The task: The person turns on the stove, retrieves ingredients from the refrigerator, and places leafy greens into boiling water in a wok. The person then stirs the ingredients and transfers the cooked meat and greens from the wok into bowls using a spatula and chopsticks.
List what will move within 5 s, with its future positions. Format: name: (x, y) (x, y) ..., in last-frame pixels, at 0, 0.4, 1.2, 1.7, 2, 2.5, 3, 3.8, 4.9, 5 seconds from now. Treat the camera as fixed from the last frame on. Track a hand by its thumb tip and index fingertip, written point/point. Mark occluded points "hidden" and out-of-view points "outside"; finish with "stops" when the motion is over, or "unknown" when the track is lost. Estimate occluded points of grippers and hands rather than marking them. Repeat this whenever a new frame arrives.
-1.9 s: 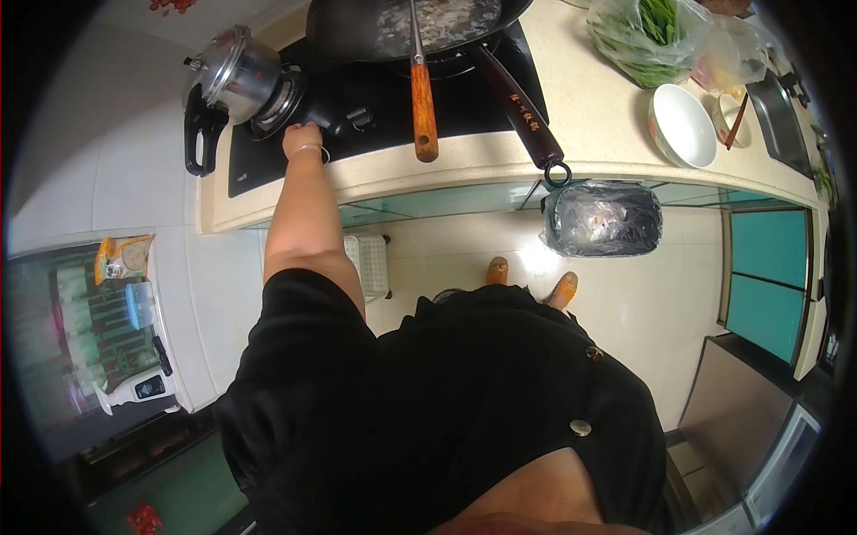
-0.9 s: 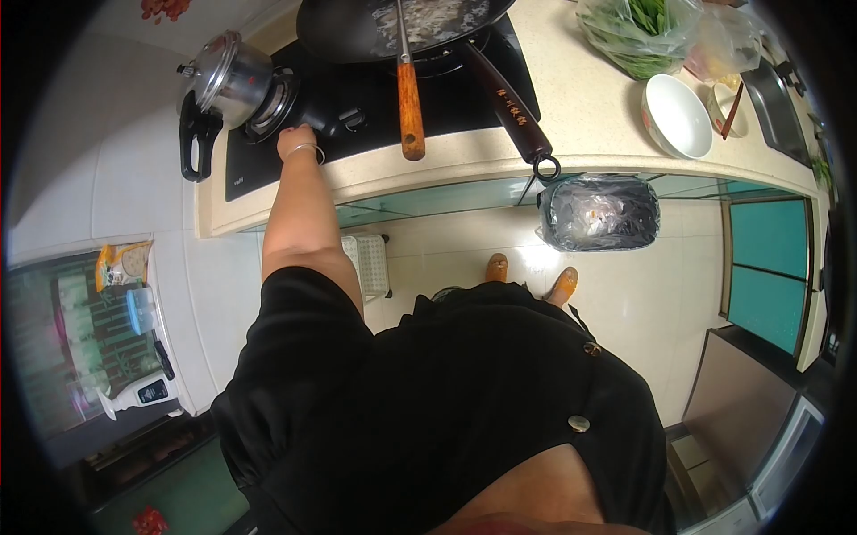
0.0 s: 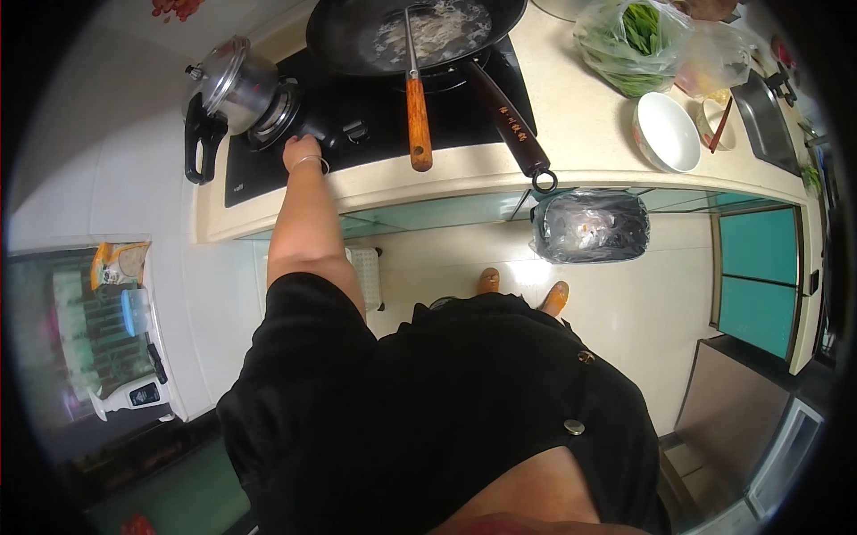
right hand: (604, 375)/(603, 380) (604, 375)/(602, 380) (647, 413)/(642, 417) (703, 452)/(697, 455) (739, 446)/(736, 446) unknown

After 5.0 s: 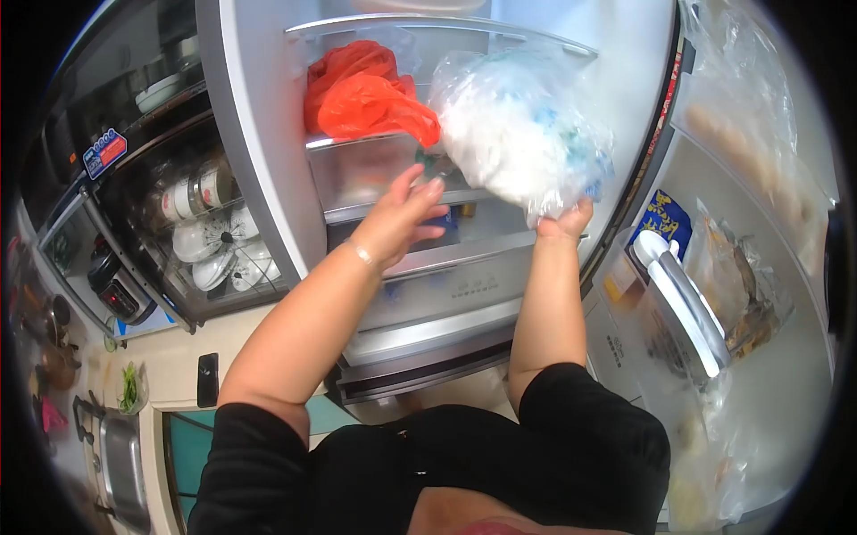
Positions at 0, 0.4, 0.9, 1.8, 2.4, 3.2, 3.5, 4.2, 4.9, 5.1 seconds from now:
clear plastic bag with blue print and white contents: (520, 134) (550, 200) (465, 401) (233, 349) (233, 346) (233, 347) (226, 351) (241, 353) (248, 356) (249, 356)
left hand: (440, 190)/(425, 176) (500, 219)/(486, 176) (382, 447)/(379, 370) (212, 377)/(207, 362) (229, 368)/(227, 355) (205, 358)/(200, 342) (206, 356)/(203, 343) (212, 364)/(220, 353) (216, 384)/(210, 376) (214, 384)/(209, 374)
right hand: (584, 181)/(566, 154) (595, 261)/(585, 200) (507, 485)/(501, 419) (239, 362)/(237, 339) (261, 356)/(259, 327) (235, 296)/(236, 293) (216, 334)/(216, 326) (236, 350)/(237, 348) (227, 366)/(241, 341) (227, 366)/(236, 339)

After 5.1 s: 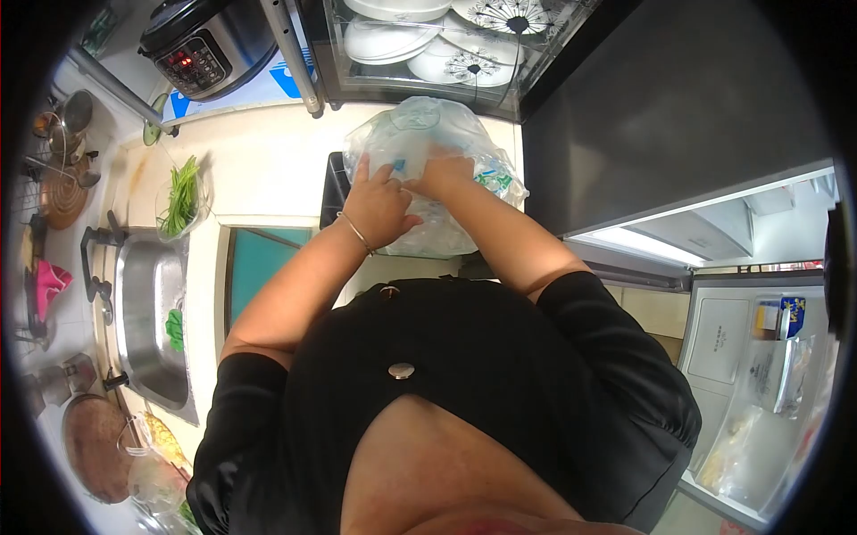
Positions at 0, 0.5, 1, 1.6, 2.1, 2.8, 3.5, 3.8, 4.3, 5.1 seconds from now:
bunch of leafy greens: (181, 197) (181, 197) (181, 197) (170, 201) (182, 186) (156, 191) (132, 246) (156, 370) outside outside
left hand: (416, 221)/(401, 200) (408, 226)/(400, 206) (407, 235)/(403, 216) (189, 195)/(170, 191) (184, 197)/(172, 193) (152, 183)/(154, 181) (117, 235)/(122, 225) (140, 366)/(140, 353) outside outside
right hand: (410, 185)/(432, 149) (418, 165)/(424, 150) (417, 166)/(423, 154) (417, 175)/(425, 149) (440, 184)/(456, 169) (481, 170)/(491, 163) (501, 118)/(501, 108) (485, 130)/(481, 115) (376, 348)/(359, 335) (273, 533)/(269, 529)

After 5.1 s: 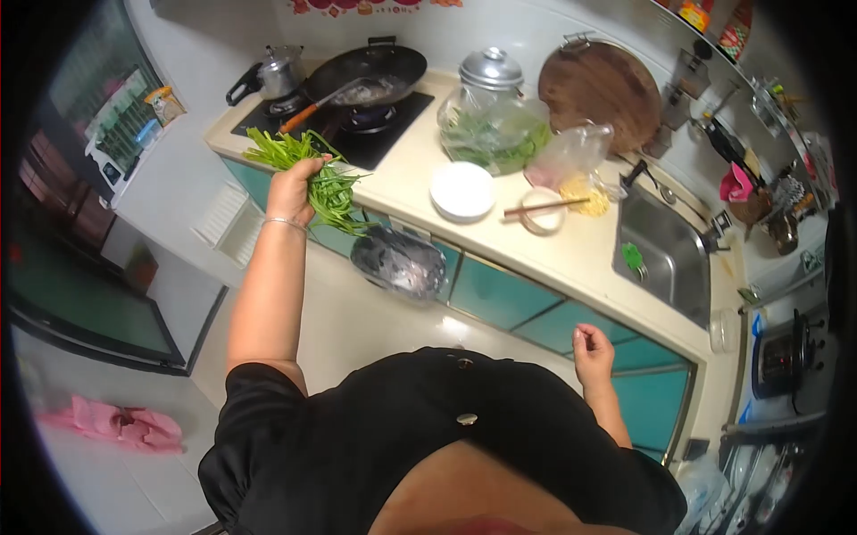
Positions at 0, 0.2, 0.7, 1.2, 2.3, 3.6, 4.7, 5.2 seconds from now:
bunch of leafy greens: (312, 175) (308, 107) (353, 50) (353, 78) (353, 78) (347, 78) (354, 86) (354, 87)
metal spatula with wooden handle: (319, 104) (319, 104) (319, 104) (319, 104) (300, 83) (308, 85) stops
left hand: (319, 160)/(326, 156) (313, 96)/(316, 91) (360, 39)/(351, 35) (285, 112)/(281, 94) (273, 90)/(275, 87) (283, 95)/(285, 90) stops
right hand: (577, 332)/(579, 328) (552, 267)/(555, 263) (489, 256)/(494, 254) (444, 248)/(452, 248) (425, 230)/(435, 231) (418, 230)/(428, 232) (423, 228)/(431, 231) (426, 233)/(433, 237)

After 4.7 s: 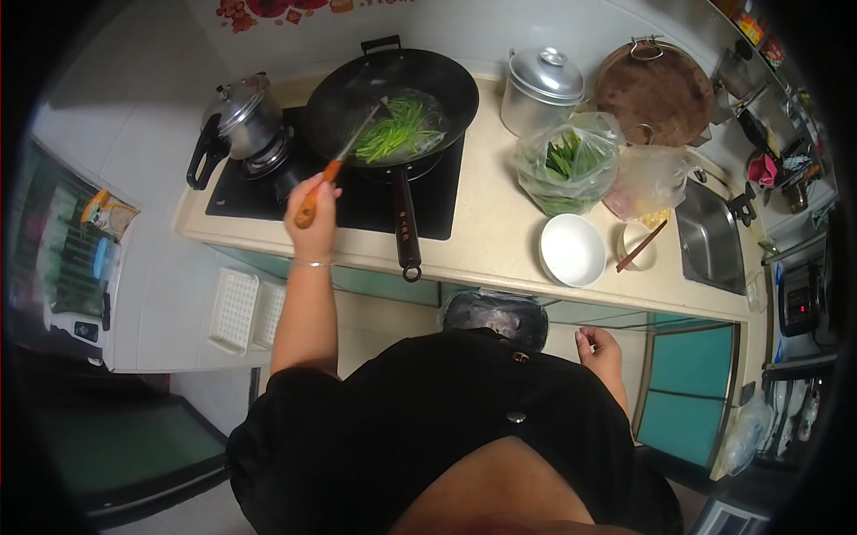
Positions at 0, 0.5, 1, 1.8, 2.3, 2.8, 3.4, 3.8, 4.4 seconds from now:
metal spatula with wooden handle: (341, 155) (345, 160) (341, 165) (339, 156) (357, 141) (348, 116) (363, 65) (541, 44) (542, 73)
domed aluminum pot lid: (546, 74) (546, 74) (546, 74) (546, 74) (547, 74) (544, 75) (600, 47) (692, 124) (713, 174)
left hand: (323, 190)/(320, 180) (318, 194)/(316, 186) (307, 197)/(305, 191) (319, 231)/(329, 210) (334, 188)/(323, 179) (349, 187)/(342, 172) (274, 91)/(284, 91) (537, 17)/(525, 18) (547, 41)/(539, 45)
right hand: (581, 337)/(585, 334) (581, 338)/(584, 336) (581, 339)/(585, 337) (639, 166)/(639, 163) (549, 56)/(566, 47) (542, 57)/(558, 43) (622, 23)/(637, 14) (725, 108)/(731, 88) (742, 163)/(749, 147)

